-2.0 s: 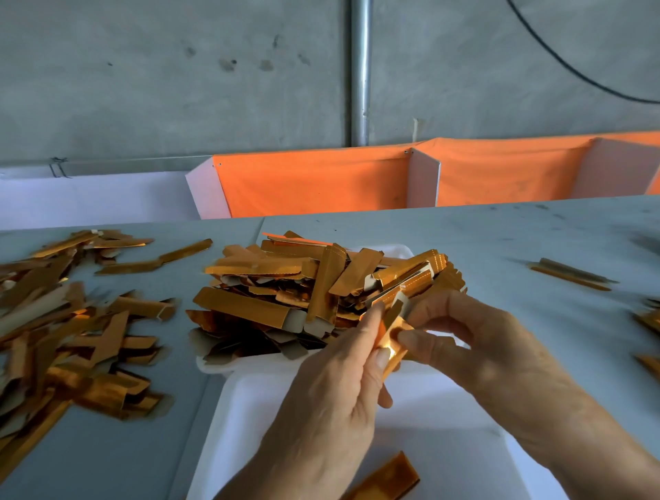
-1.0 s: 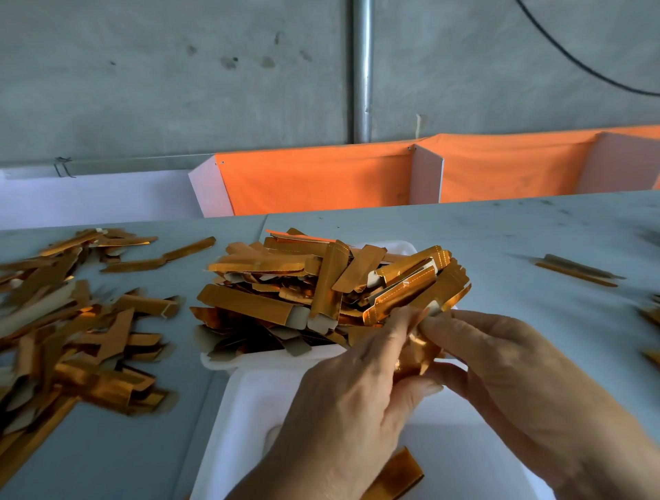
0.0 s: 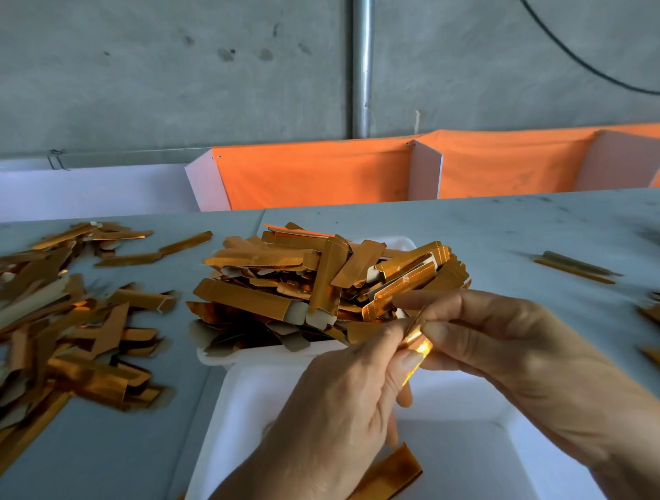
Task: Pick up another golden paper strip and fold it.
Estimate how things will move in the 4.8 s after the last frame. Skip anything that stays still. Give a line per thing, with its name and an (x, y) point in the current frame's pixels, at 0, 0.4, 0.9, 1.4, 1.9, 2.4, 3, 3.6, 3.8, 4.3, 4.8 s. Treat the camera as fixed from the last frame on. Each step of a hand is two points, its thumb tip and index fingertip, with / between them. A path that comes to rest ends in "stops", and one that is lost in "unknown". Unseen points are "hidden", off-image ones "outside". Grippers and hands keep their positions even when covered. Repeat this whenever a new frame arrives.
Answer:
golden paper strip: (414, 353) (414, 366) (399, 343) (402, 344) (401, 347) (391, 347) (387, 353) (388, 359) (389, 363) stops
left hand: (421, 356)/(438, 313) (410, 346)/(427, 359) (442, 362)/(421, 316) (430, 357)/(434, 306) (429, 366)/(436, 312) (418, 357)/(429, 311) (428, 377)/(426, 324) (430, 385)/(435, 337) (432, 389)/(439, 339) (430, 382)/(424, 341) (432, 386)/(419, 342)
right hand: (427, 339)/(409, 344) (421, 347)/(398, 317) (433, 326)/(407, 308) (437, 311)/(436, 318) (433, 331)/(435, 342) (439, 351)/(443, 348) (446, 339)/(429, 336) (444, 365)/(428, 347) (429, 368)/(429, 356) (444, 353)/(427, 349) (440, 357)/(423, 348)

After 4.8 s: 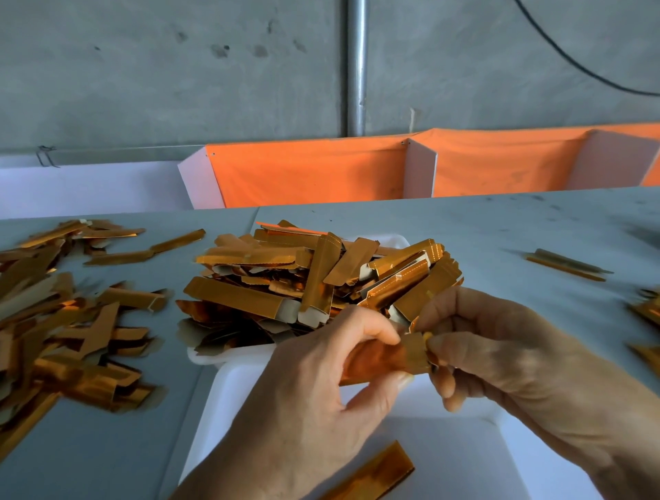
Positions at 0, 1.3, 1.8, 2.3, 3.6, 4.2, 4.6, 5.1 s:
golden paper strip: (384, 360) (385, 355) (377, 353) (381, 358) (379, 351) (379, 356) (384, 344) (383, 350)
left hand: (422, 384)/(409, 339) (420, 378)/(418, 330) (424, 377)/(411, 324) (429, 389)/(412, 315) (420, 372)/(407, 324) (425, 365)/(415, 329) (415, 363)/(406, 324) (427, 370)/(391, 338)
right hand: (431, 354)/(414, 345) (430, 356)/(420, 340) (433, 360)/(423, 335) (415, 356)/(405, 348) (420, 330)/(419, 334) (431, 324)/(401, 327) (432, 320)/(399, 326) (404, 318)/(391, 340)

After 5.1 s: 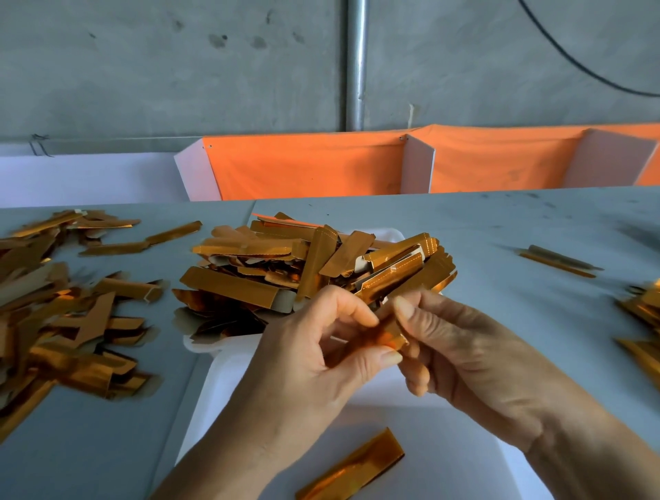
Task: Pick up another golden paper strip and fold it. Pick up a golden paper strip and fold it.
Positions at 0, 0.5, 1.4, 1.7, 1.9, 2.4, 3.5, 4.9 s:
golden paper strip: (375, 338) (366, 456) stops
golden paper strip: (392, 272) (378, 279) (392, 250) (388, 217) (379, 259) (372, 288) (369, 270) (394, 323)
left hand: (417, 356)/(383, 327) (355, 328)/(355, 330) (351, 333)/(358, 333) (358, 302)/(345, 266) (369, 305)/(353, 237) (372, 303)/(371, 291) (349, 308)/(345, 293) (385, 321)/(373, 374)
right hand: (397, 306)/(383, 328) (395, 264)/(366, 249) (378, 287)/(373, 278) (402, 198)/(414, 195) (429, 234)/(426, 246) (372, 309)/(368, 276) (354, 306)/(348, 283) (411, 277)/(393, 281)

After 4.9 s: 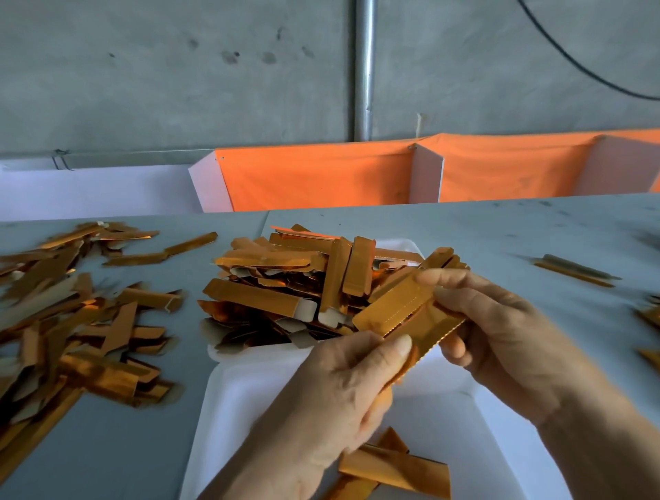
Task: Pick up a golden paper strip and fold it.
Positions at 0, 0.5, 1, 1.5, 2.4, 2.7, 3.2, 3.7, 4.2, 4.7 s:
golden paper strip: (418, 335) (400, 320) (406, 324) (396, 327) (405, 297) (399, 292) (376, 307) (374, 300) (381, 301) (366, 301)
left hand: (410, 333)/(399, 385) (380, 314)/(403, 339) (431, 365)/(386, 311) (429, 364)/(411, 310) (402, 352)/(386, 285) (425, 349)/(381, 293) (390, 334)/(372, 244) (402, 346)/(362, 232) (390, 341)/(399, 240) (377, 327)/(379, 253)
right hand: (432, 289)/(415, 293) (448, 278)/(417, 308) (451, 301)/(429, 315) (456, 297)/(418, 306) (464, 281)/(446, 277) (421, 307)/(423, 295) (414, 317)/(410, 298) (383, 335)/(382, 301) (385, 335)/(384, 314) (384, 315)/(378, 302)

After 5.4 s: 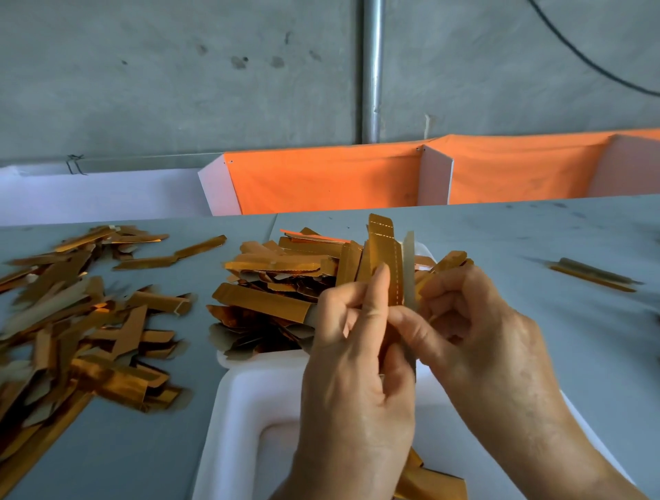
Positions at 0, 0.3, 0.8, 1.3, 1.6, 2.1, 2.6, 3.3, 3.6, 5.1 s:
golden paper strip: (390, 297) (383, 301) (392, 292) (389, 307) (380, 306) (416, 330) (410, 325) (430, 334) (412, 333) (430, 316)
left hand: (399, 343)/(399, 253) (391, 334)/(395, 254) (401, 343)/(415, 286) (424, 352)/(423, 306) (404, 339)/(388, 287) (437, 368)/(416, 302) (409, 346)/(396, 301) (448, 353)/(466, 324) (423, 339)/(426, 312) (386, 350)/(402, 300)
right hand: (382, 306)/(420, 299) (414, 311)/(411, 318) (393, 321)/(392, 334) (392, 325)/(386, 338) (426, 312)/(423, 291) (412, 298)/(408, 335) (456, 284)/(443, 305) (478, 298)/(451, 297) (456, 309)/(435, 325) (469, 306)/(442, 306)

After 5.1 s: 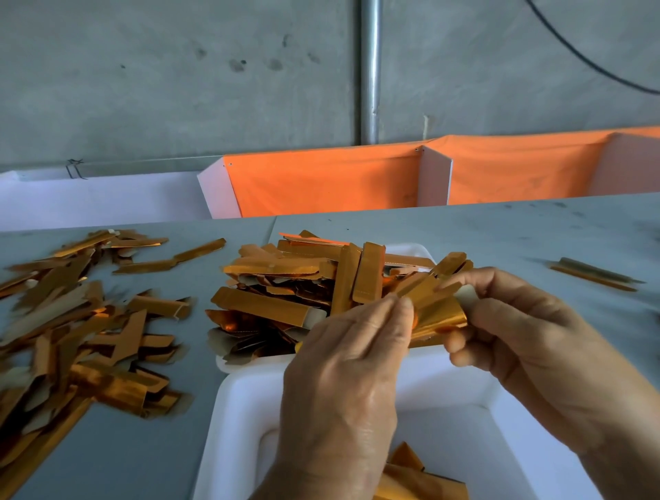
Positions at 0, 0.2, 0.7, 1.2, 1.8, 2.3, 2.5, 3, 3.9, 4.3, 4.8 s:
golden paper strip: (428, 320) (430, 313) (433, 319) (421, 316) (431, 317) (435, 327) (421, 329) (431, 320) (426, 321) (436, 336) (416, 326)
left hand: (385, 353)/(401, 304) (394, 349)/(403, 301) (423, 346)/(443, 303) (444, 366)/(436, 295) (449, 356)/(440, 294) (432, 354)/(458, 312) (441, 356)/(445, 290) (408, 319)/(421, 285) (424, 348)/(438, 270) (437, 366)/(452, 285) (415, 358)/(435, 280)
right hand: (467, 310)/(440, 310) (470, 291)/(443, 299) (501, 314)/(457, 289) (465, 334)/(423, 268) (468, 321)/(427, 277) (479, 307)/(456, 308) (445, 302)/(452, 317) (453, 298)/(417, 311) (470, 298)/(450, 307) (453, 357)/(463, 330) (479, 338)/(450, 327)

